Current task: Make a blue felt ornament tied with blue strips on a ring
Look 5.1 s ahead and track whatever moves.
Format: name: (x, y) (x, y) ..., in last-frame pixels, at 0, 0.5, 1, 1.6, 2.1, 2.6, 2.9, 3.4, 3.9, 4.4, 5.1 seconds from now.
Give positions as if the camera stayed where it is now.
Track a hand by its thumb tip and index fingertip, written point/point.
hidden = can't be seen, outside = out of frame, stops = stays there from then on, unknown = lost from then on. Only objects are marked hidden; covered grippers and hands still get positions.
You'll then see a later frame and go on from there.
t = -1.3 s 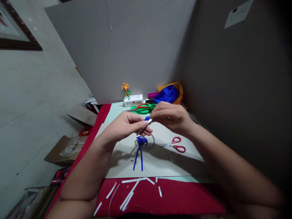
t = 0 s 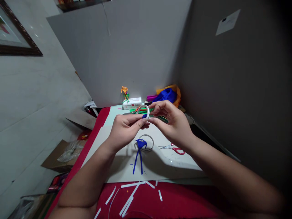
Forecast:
white tape roll: (142, 113) (142, 116) (140, 133) (135, 139) (133, 138) (160, 133) (164, 140) stops
small blue felt piece: (144, 116) (145, 116) (142, 122) (142, 125) (140, 124) (134, 114) (142, 120) (144, 120) (146, 119) (148, 120) (147, 114)
left hand: (147, 120)/(150, 120) (149, 121)/(150, 125) (148, 125)/(148, 132) (144, 131)/(144, 139) (145, 130)/(144, 139) (137, 113)/(140, 116) (146, 121)/(148, 124) (150, 124)/(151, 128) (149, 121)/(149, 127) (147, 123)/(147, 125) (146, 118)/(146, 125)
right hand: (151, 119)/(153, 115) (153, 117)/(151, 118) (149, 123)/(147, 123) (150, 126)/(146, 128) (160, 118)/(161, 117) (154, 124)/(154, 121) (149, 122)/(150, 115) (147, 120)/(149, 112) (147, 123)/(149, 110) (150, 119)/(153, 110) (151, 114)/(153, 112)

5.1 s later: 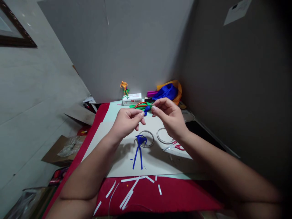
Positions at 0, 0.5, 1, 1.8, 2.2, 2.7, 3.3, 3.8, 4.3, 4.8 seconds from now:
left hand: (147, 114)/(146, 121) (147, 115)/(149, 121) (147, 117)/(149, 116) (146, 120)/(145, 126) (144, 119)/(141, 124) (144, 119)/(140, 128) (144, 119)/(141, 130) (149, 117)/(145, 127) (146, 115)/(143, 125) (146, 116)/(144, 123)
right hand: (153, 109)/(154, 107) (148, 113)/(149, 114) (149, 114)/(151, 114) (150, 118)/(150, 121) (148, 119)/(146, 121) (148, 119)/(146, 119) (149, 117)/(146, 115) (149, 114)/(149, 112) (147, 115)/(149, 109) (149, 114)/(148, 116)

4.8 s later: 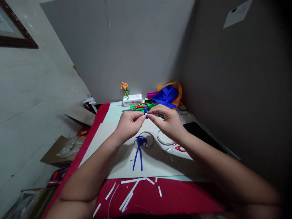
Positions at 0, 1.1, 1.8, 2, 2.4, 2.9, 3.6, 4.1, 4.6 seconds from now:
small blue felt piece: (146, 111) (147, 121) (146, 122) (146, 122) (147, 120) (147, 116) (148, 114) (146, 116) (144, 115)
left hand: (147, 117)/(145, 124) (145, 125)/(144, 131) (146, 124)/(146, 130) (145, 124)/(146, 130) (147, 124)/(147, 128) (148, 119)/(146, 127) (148, 119)/(145, 128) (145, 121)/(146, 127) (144, 120)/(143, 124)
right hand: (150, 115)/(149, 117) (150, 121)/(150, 123) (149, 121)/(149, 123) (147, 121)/(148, 122) (148, 119)/(149, 120) (149, 118)/(149, 117) (152, 116)/(150, 116) (150, 120)/(147, 120) (149, 122)/(144, 120)

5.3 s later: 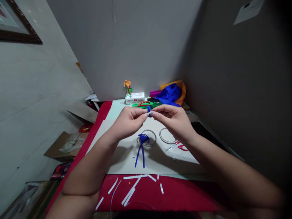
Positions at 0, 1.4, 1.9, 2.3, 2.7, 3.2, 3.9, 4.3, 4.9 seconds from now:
small blue felt piece: (149, 111) (152, 110) (150, 111) (152, 114) (154, 119) (155, 126) (155, 127) (155, 128) (155, 124)
left hand: (149, 115)/(148, 123) (150, 114)/(148, 122) (149, 116)/(151, 114) (153, 116)/(154, 119) (155, 122)/(154, 125) (154, 128)/(154, 131) (154, 128)/(153, 132) (154, 129)/(154, 133) (154, 128)/(155, 129)
right hand: (152, 114)/(152, 112) (156, 114)/(153, 113) (154, 113)/(151, 113) (157, 115)/(155, 116) (159, 121)/(157, 122) (160, 127)/(160, 127) (160, 126)/(159, 127) (161, 127)/(159, 127) (159, 123)/(158, 125)

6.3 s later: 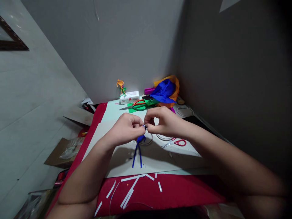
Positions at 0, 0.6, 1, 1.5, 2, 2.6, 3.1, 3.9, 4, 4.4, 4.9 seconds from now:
small blue felt piece: (145, 127) (144, 128) (142, 114) (144, 110) (143, 115) (146, 109) (142, 112) (140, 113) (141, 113) (143, 113) (143, 115)
left hand: (142, 131)/(143, 133) (140, 130)/(143, 132) (140, 119)/(142, 119) (143, 115)/(144, 115) (141, 119)/(143, 120) (143, 120)/(148, 117) (141, 113)/(135, 124) (141, 113)/(140, 120) (141, 113)/(138, 121) (142, 114)/(139, 121) (143, 116)/(139, 126)
right hand: (149, 126)/(148, 127) (146, 125)/(146, 125) (151, 115)/(150, 119) (145, 109)/(144, 110) (145, 118)/(140, 116) (146, 111)/(145, 112) (142, 114)/(142, 112) (143, 114)/(140, 110) (141, 118)/(137, 110) (141, 119)/(142, 112) (140, 120)/(144, 116)

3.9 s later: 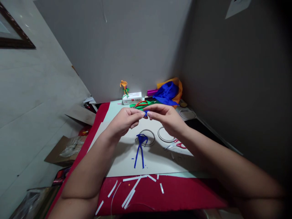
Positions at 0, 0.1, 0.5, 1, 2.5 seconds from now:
left hand: (146, 114)/(145, 120) (147, 114)/(143, 121) (147, 114)/(144, 121) (148, 116)/(144, 127) (149, 114)/(151, 116)
right hand: (148, 115)/(145, 110) (146, 119)/(143, 111) (147, 119)/(147, 112) (146, 121)/(149, 117) (148, 114)/(150, 113)

